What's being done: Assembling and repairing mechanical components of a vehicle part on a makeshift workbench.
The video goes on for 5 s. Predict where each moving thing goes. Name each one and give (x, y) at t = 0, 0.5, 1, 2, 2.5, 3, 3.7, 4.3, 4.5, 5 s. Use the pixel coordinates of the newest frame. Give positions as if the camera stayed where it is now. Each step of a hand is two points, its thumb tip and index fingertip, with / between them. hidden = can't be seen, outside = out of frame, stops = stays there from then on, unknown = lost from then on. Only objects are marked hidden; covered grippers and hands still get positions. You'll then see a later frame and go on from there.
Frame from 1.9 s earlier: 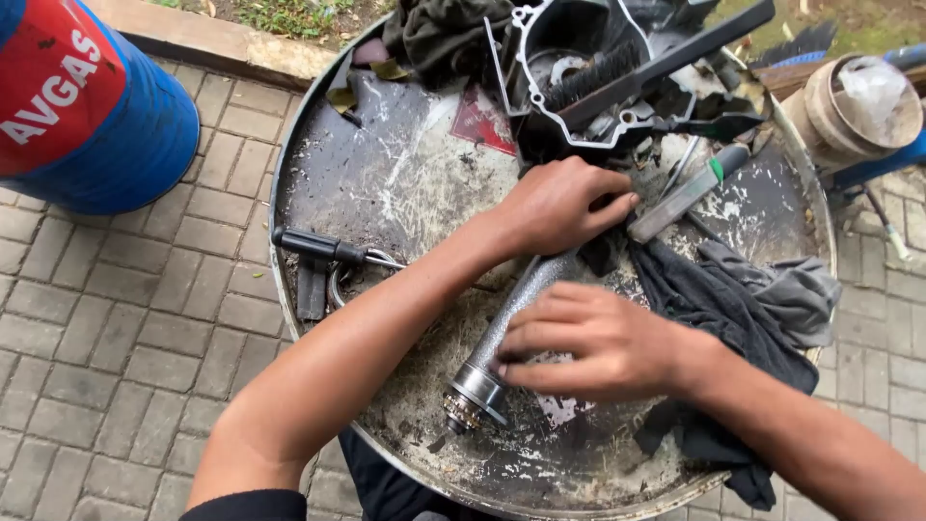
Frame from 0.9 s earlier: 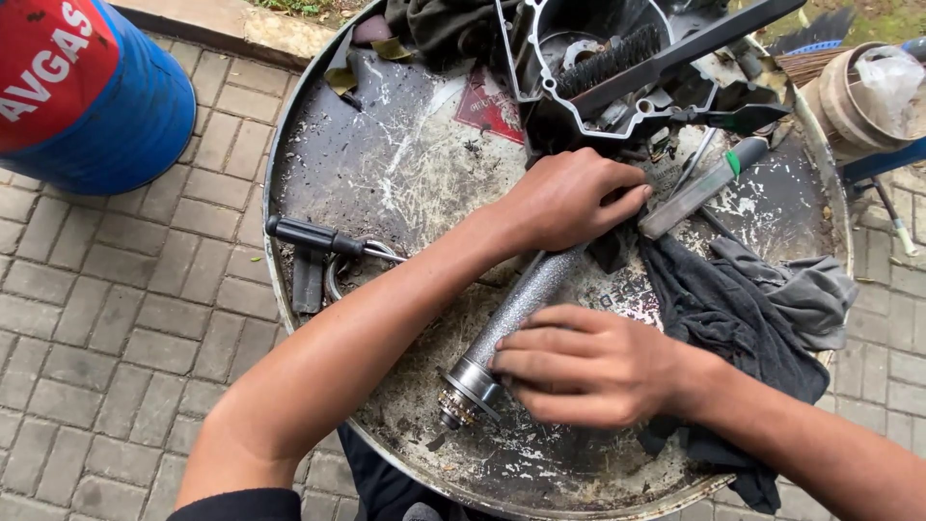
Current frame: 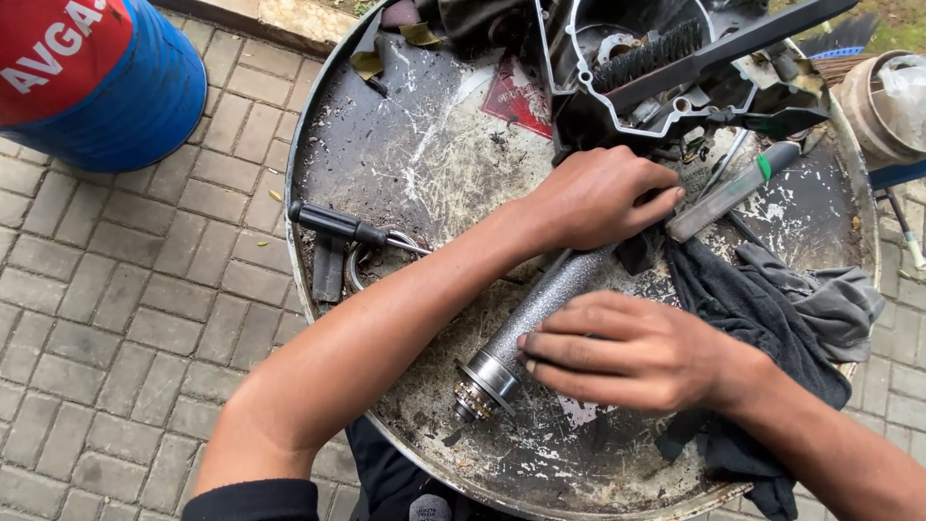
small folded piece of sandpaper: (527, 357) (524, 362) (519, 364) (536, 326) (524, 372) (560, 324) (576, 301) (588, 284) (556, 334) (582, 276)
left hand: (679, 192)/(639, 211) (679, 193)/(651, 210) (680, 191)/(640, 211) (684, 200)/(641, 213) (675, 201)/(672, 204) (669, 209)/(669, 205) (660, 204)/(658, 203) (673, 206)/(672, 200) (670, 202)/(673, 195) (673, 203)/(685, 192)
right hand: (564, 380)/(536, 370) (565, 384)/(536, 373) (556, 388)/(530, 378) (560, 366)/(545, 349) (535, 419)/(531, 410) (573, 337)/(566, 338) (548, 407)/(543, 383) (586, 296)/(596, 282) (555, 348)/(563, 332) (603, 279)/(589, 275)

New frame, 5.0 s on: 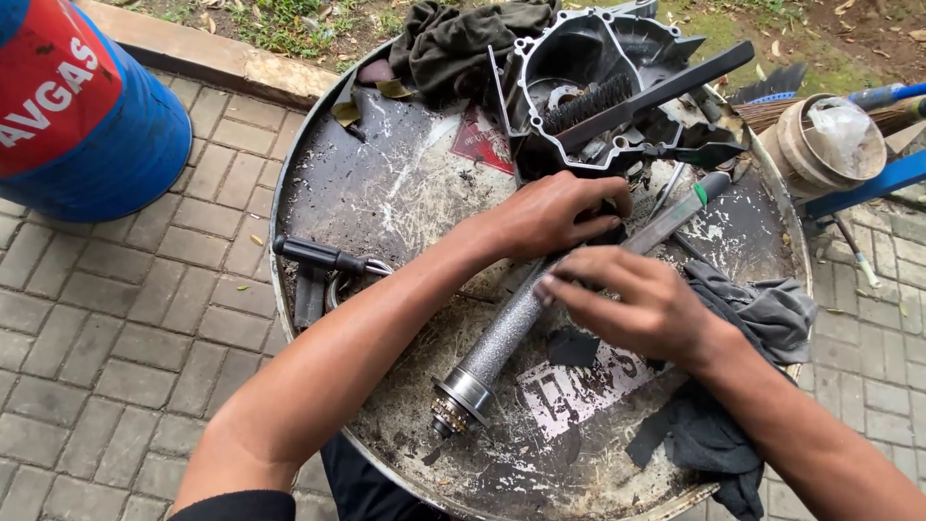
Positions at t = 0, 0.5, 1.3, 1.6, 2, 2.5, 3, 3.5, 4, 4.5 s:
small folded piece of sandpaper: (544, 292) (527, 330) (551, 297) (525, 346) (540, 311) (553, 288) (526, 352) (520, 335) (562, 297) (571, 282)
right hand: (563, 295)/(550, 291) (545, 332)/(528, 334) (572, 295)/(559, 297) (546, 339)/(536, 341) (554, 312)/(541, 312) (561, 292)/(558, 291) (537, 354)/(532, 353) (541, 332)/(531, 336) (587, 295)/(568, 301) (589, 287)/(572, 288)

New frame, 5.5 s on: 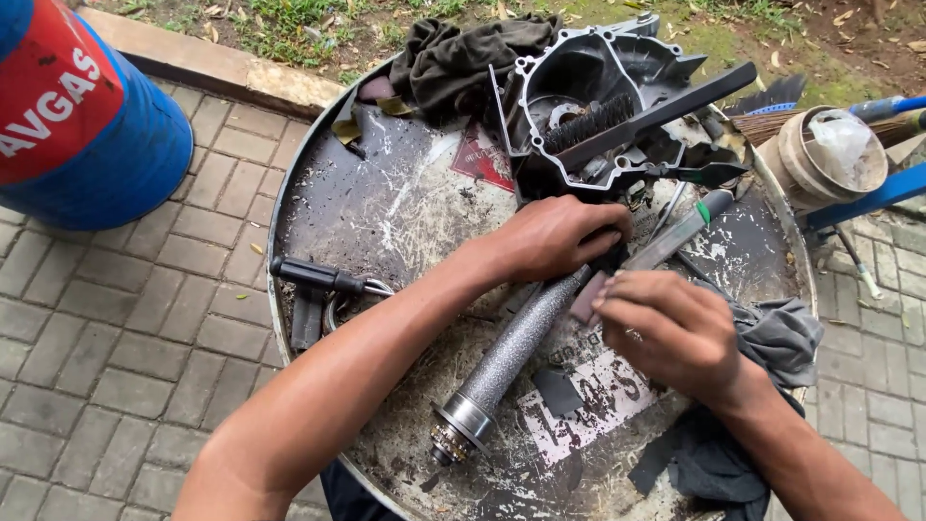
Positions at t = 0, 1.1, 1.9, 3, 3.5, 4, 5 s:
small folded piece of sandpaper: (589, 297) (557, 322) (561, 309) (541, 351) (548, 332) (556, 307) (577, 300)
right hand: (601, 313)/(598, 312) (569, 323)/(559, 325) (575, 314)/(566, 314) (552, 351)/(544, 356) (559, 329)/(553, 336) (571, 313)/(562, 315) (598, 314)/(586, 302)

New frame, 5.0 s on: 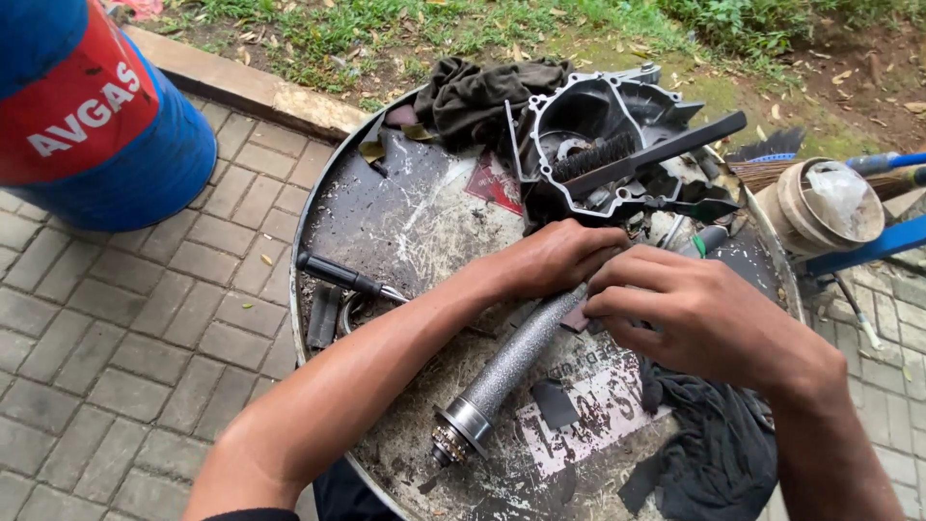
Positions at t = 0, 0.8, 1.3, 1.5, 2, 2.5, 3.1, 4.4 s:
small folded piece of sandpaper: (577, 314) (539, 337) (513, 386) (502, 395) (505, 371) (493, 388) stops
right hand: (596, 328)/(585, 316) (551, 347)/(545, 337) (518, 389)/(532, 373) (507, 396)/(527, 389) (535, 373)/(513, 369) (518, 389)/(499, 384) (520, 392)/(492, 391) (524, 407)/(494, 404)

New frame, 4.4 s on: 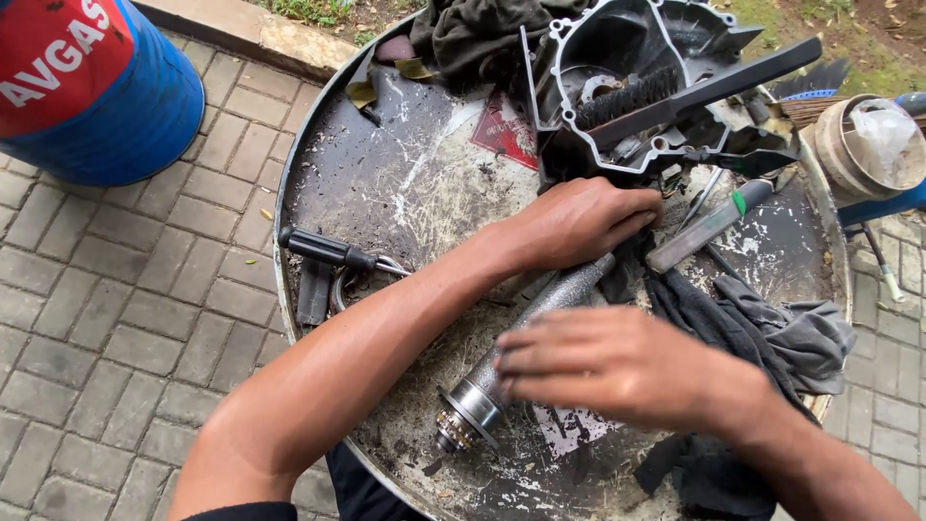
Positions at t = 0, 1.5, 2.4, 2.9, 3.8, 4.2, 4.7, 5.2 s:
small folded piece of sandpaper: (502, 373) (497, 370) (490, 366) (484, 356) (485, 370) (483, 353) (501, 352) (480, 369)
left hand: (652, 216)/(651, 223) (650, 216)/(638, 218) (658, 264)/(605, 259) (649, 257)/(603, 250) (651, 255)/(604, 250) (656, 254)/(604, 260) (644, 251)/(602, 245) (643, 250)/(603, 243)
right hand: (535, 392)/(502, 389) (490, 397)/(476, 359) (474, 391)/(476, 360) (469, 376)/(483, 349) (476, 399)/(482, 377) (460, 366)/(468, 351) (504, 355)/(483, 328) (484, 389)/(493, 358)

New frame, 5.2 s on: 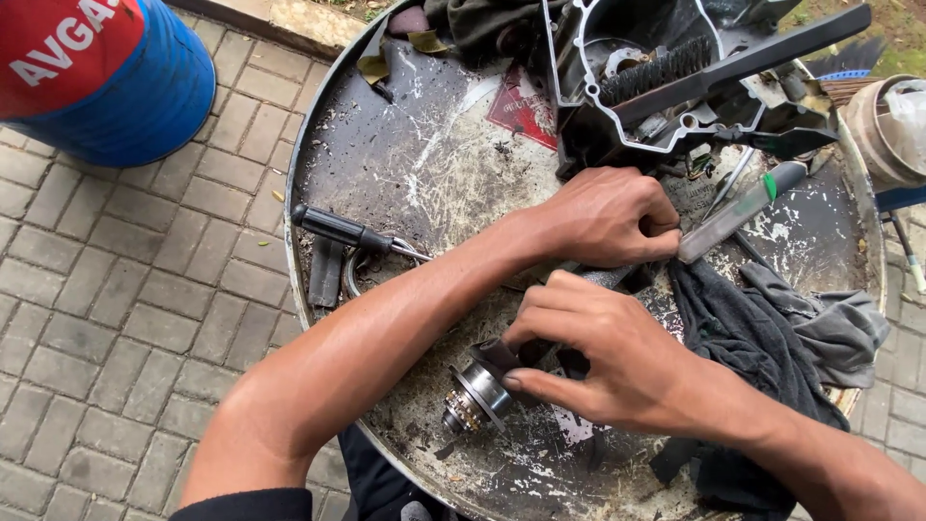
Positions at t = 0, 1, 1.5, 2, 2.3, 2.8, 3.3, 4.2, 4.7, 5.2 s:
small folded piece of sandpaper: (499, 360) (490, 348) (497, 362) (509, 350) (510, 362) (504, 360) (511, 366) (500, 339) stops
right hand: (503, 382)/(513, 349) (498, 363)/(519, 343) (506, 376)/(531, 355) (513, 367)/(520, 350) (522, 380)/(492, 325) (506, 383)/(493, 349) (515, 388)/(486, 364) (489, 361)/(481, 333) stops

